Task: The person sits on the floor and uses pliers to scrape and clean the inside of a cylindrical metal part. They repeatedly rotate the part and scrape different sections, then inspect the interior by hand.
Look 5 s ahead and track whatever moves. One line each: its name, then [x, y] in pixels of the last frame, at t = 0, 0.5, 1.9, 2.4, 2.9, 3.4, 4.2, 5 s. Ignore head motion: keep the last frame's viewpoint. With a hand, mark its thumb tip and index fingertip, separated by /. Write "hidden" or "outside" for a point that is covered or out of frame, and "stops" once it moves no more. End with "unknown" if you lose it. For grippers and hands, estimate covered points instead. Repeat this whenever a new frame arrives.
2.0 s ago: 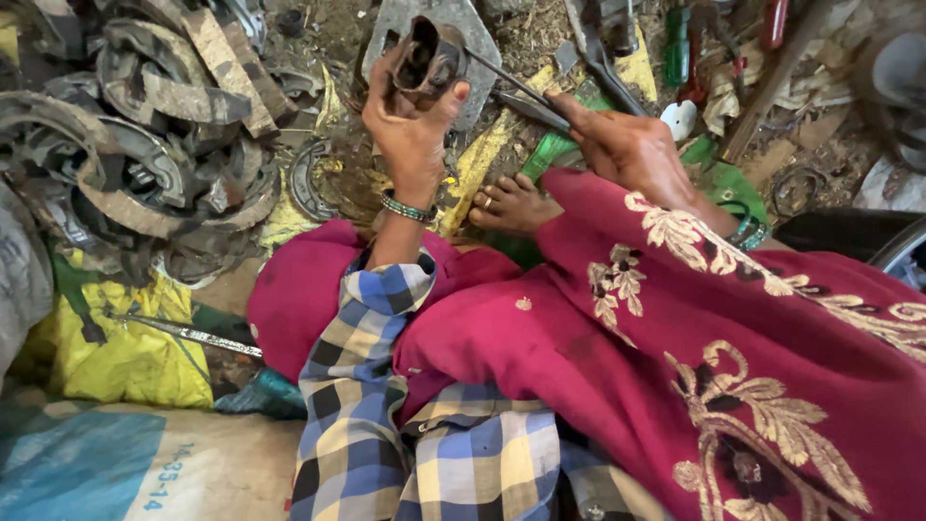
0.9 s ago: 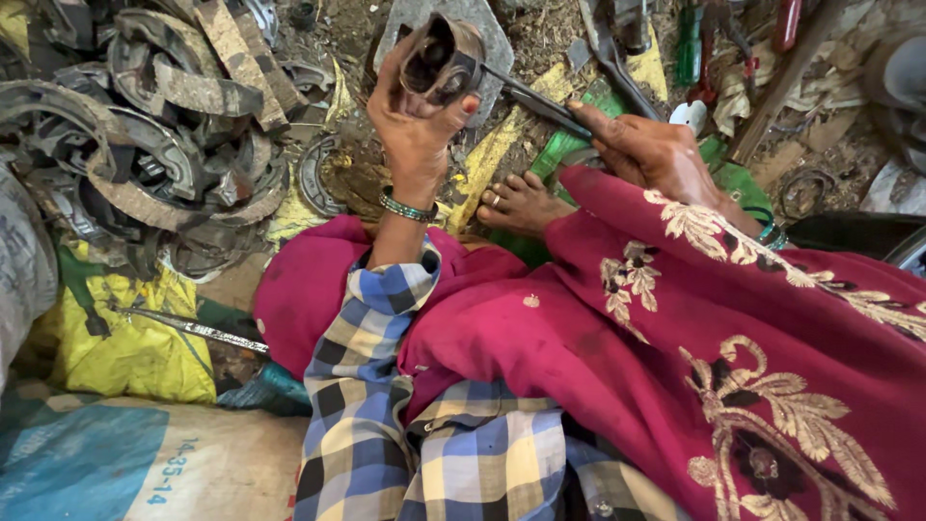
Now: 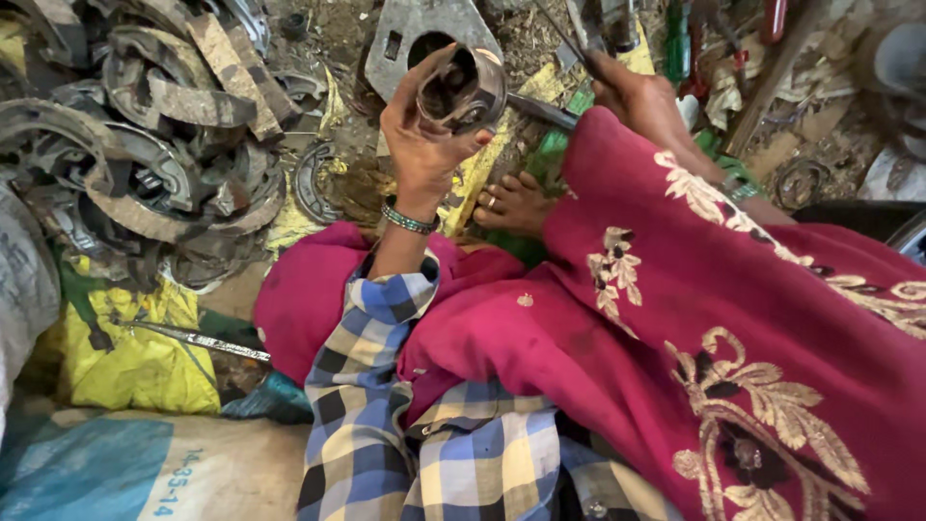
cylindrical metal piston: [462, 90] [423, 63] [426, 100] [424, 83] [429, 85] [453, 94] [478, 121] [505, 138]
thin metal rod tool: [566, 38] [551, 86] hidden [537, 96] [534, 101] [566, 43] [536, 44] [536, 44]
left hand: [492, 134]/[448, 50] [457, 103]/[404, 37] [444, 130]/[407, 67] [462, 128]/[402, 49] [464, 129]/[410, 49] [490, 142]/[442, 56] [494, 171]/[475, 79] [513, 186]/[508, 102]
right hand: [601, 91]/[594, 53] [599, 115]/[580, 83] [465, 194]/[437, 174] [619, 167]/[592, 112] [616, 177]/[587, 115] [474, 218]/[453, 211] [552, 95]/[537, 96] [552, 134]/[549, 141]

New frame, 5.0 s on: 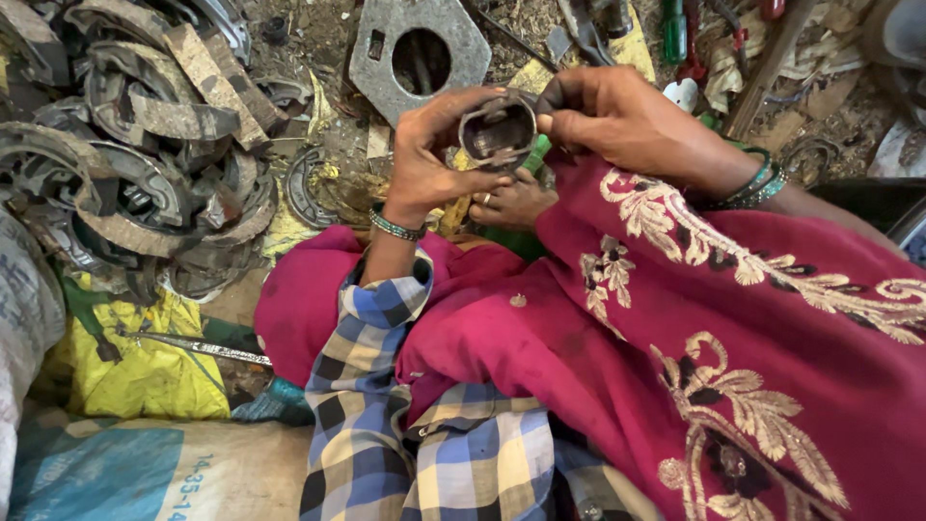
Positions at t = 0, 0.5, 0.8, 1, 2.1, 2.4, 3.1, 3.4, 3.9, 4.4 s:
cylindrical metal piston: [498, 132] [509, 145] [463, 107] [471, 107] [456, 90] [474, 105] [522, 137] [532, 131] [559, 103] [562, 94]
left hand: [508, 180]/[499, 95] [507, 189]/[508, 109] [460, 143]/[461, 79] [454, 137]/[462, 84] [430, 112]/[464, 87] [425, 117]/[474, 86] [480, 112]/[494, 52] [488, 101]/[482, 60] [546, 149]/[522, 98] [528, 122]/[524, 97]
right hand: [546, 125]/[543, 132] [542, 140]/[520, 134] [553, 110]/[554, 96] [547, 117]/[544, 101] [547, 154]/[546, 134] [541, 150]/[541, 53] [541, 162]/[513, 77] [546, 159]/[517, 87] [564, 129]/[553, 63] [538, 149]/[580, 52]

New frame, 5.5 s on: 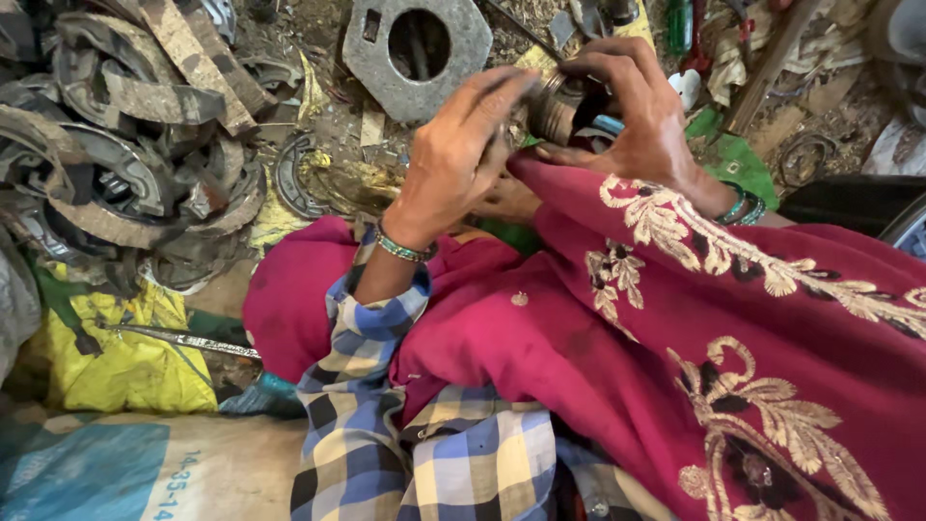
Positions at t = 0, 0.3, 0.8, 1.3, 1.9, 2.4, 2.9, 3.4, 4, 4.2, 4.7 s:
cylindrical metal piston: [561, 109] [558, 121] [544, 139] [541, 148] [539, 148] [559, 120] [561, 129] [560, 131] [559, 96] [553, 80] [540, 64]
left hand: [504, 134]/[524, 79] [521, 154]/[538, 94] [516, 172]/[518, 112] [524, 183]/[522, 120] [525, 183]/[517, 127] [532, 162]/[540, 81] [532, 168]/[536, 103] [532, 166]/[526, 112] [542, 134]/[512, 67] [534, 113]/[514, 80] [537, 125]/[499, 60]
right hand: [537, 151]/[578, 60] [543, 161]/[566, 75] [543, 182]/[553, 95] [537, 184]/[549, 97] [535, 175]/[544, 100] [550, 144]/[573, 80] [551, 147]/[571, 91] [549, 151]/[565, 91] [550, 122]/[573, 60] [548, 118]/[573, 51] [540, 117]/[562, 43]

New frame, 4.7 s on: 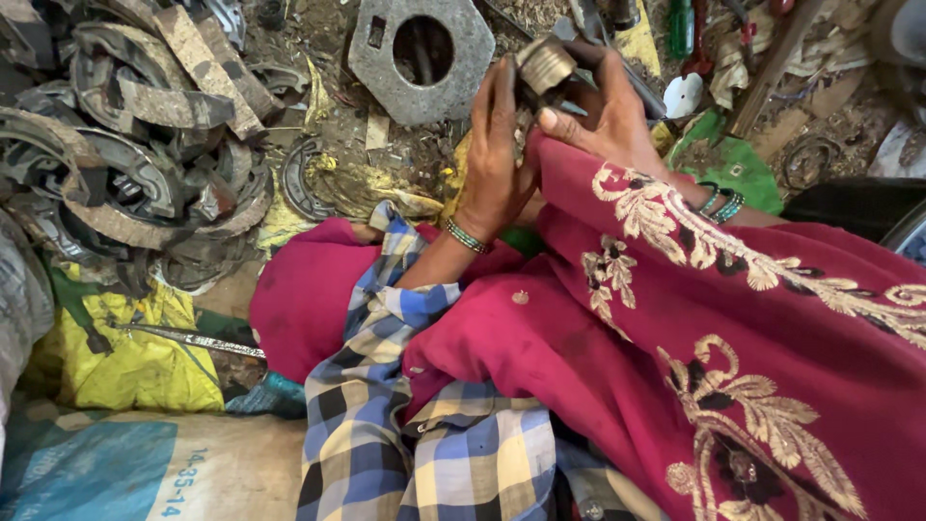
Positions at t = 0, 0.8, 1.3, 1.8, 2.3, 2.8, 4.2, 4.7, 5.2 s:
cylindrical metal piston: [544, 68] [485, 84] [460, 85] [429, 63] [421, 62] [421, 63] [425, 63] [422, 68] [443, 78]
thin metal rod tool: [509, 22] [509, 22] [539, 45] [536, 44] [523, 68] [512, 90] hidden [504, 78] [545, 49]
left hand: [541, 128]/[503, 65] [523, 114]/[473, 44] [499, 102]/[453, 46] [468, 78]/[422, 31] [452, 78]/[407, 29] [452, 85]/[414, 24] [457, 80]/[415, 24] [459, 79]/[412, 31] [481, 91]/[426, 35]
right hand: [544, 121]/[566, 47] [557, 133]/[531, 106] [547, 139]/[528, 114] [480, 210]/[457, 205] [493, 213]/[467, 210] [488, 212]/[466, 208] [603, 102]/[576, 86] [490, 207]/[467, 203] [484, 205]/[461, 199]

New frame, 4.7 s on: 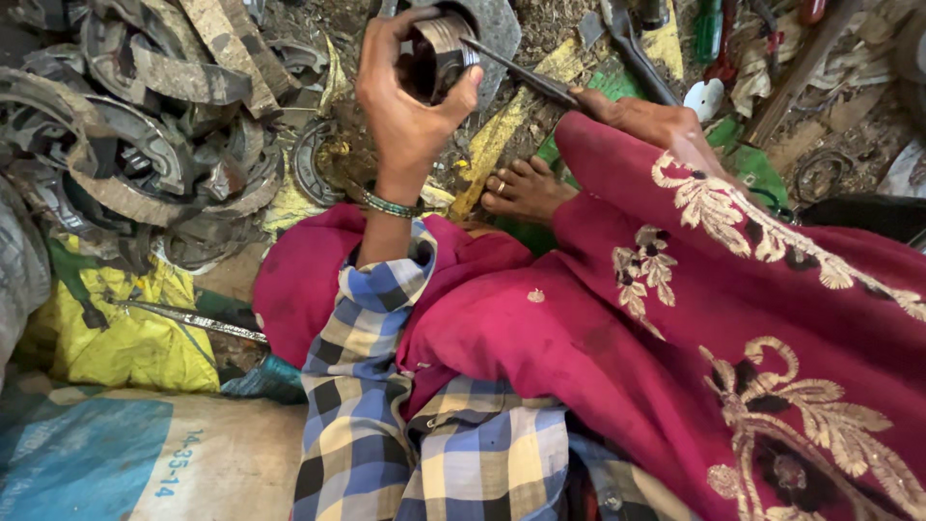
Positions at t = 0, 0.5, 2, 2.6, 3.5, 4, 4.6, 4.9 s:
cylindrical metal piston: [438, 55] [460, 66] [513, 118] [505, 89] [513, 96] [514, 88] [509, 63] [500, 69]
thin metal rod tool: [521, 71] [565, 44] [549, 18] stops
left hand: [475, 69]/[431, 16] [497, 83]/[446, 21] [531, 150]/[514, 76] [510, 117]/[503, 58] [481, 68]/[507, 74] [488, 67]/[512, 63] [520, 92]/[500, 33] [497, 75]/[496, 48]
right hand: [495, 201]/[472, 196] [489, 198]/[467, 192] [562, 92]/[565, 86] [548, 67]/[540, 42] [547, 76]/[554, 75] [552, 75]/[561, 72] [557, 59]/[553, 45] [540, 83]/[545, 58]

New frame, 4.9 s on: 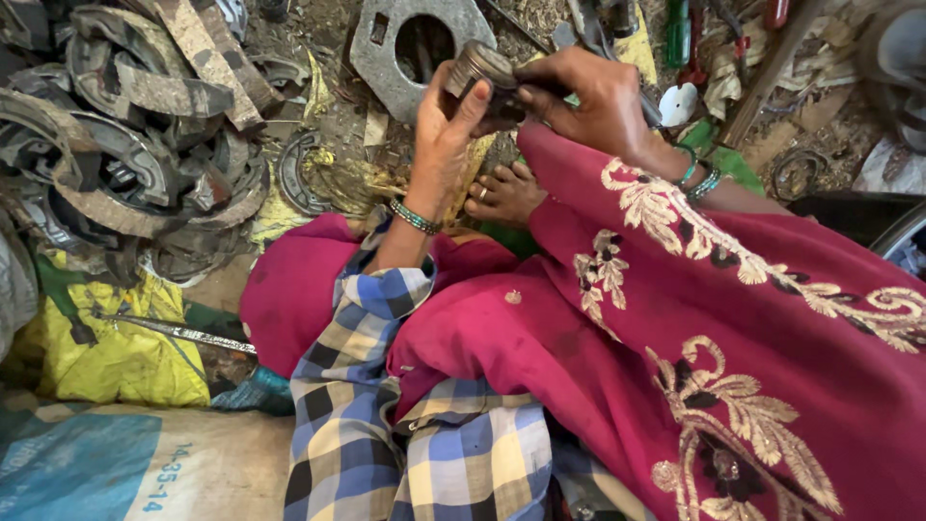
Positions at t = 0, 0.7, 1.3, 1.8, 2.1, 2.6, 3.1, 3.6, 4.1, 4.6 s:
cylindrical metal piston: [483, 80] [504, 88] [515, 102] [536, 113] [531, 108] [437, 35] [414, 28] [507, 100] [517, 117] [516, 106]
left hand: [480, 86]/[479, 60] [530, 122]/[495, 47] [537, 143]/[492, 38] [519, 141]/[527, 71] [498, 122]/[532, 75] [476, 65]/outside [451, 51]/outside [521, 112]/[511, 64] [538, 144]/[522, 82] [547, 132]/[508, 72]
right hand: [523, 92]/[527, 68] [548, 89]/[554, 83] [558, 103]/[565, 95] [563, 56]/[576, 51] [567, 25]/[577, 20] [533, 15]/[543, 2] outside [545, 135]/[547, 52] [551, 156]/[554, 92] [558, 105]/[563, 96]

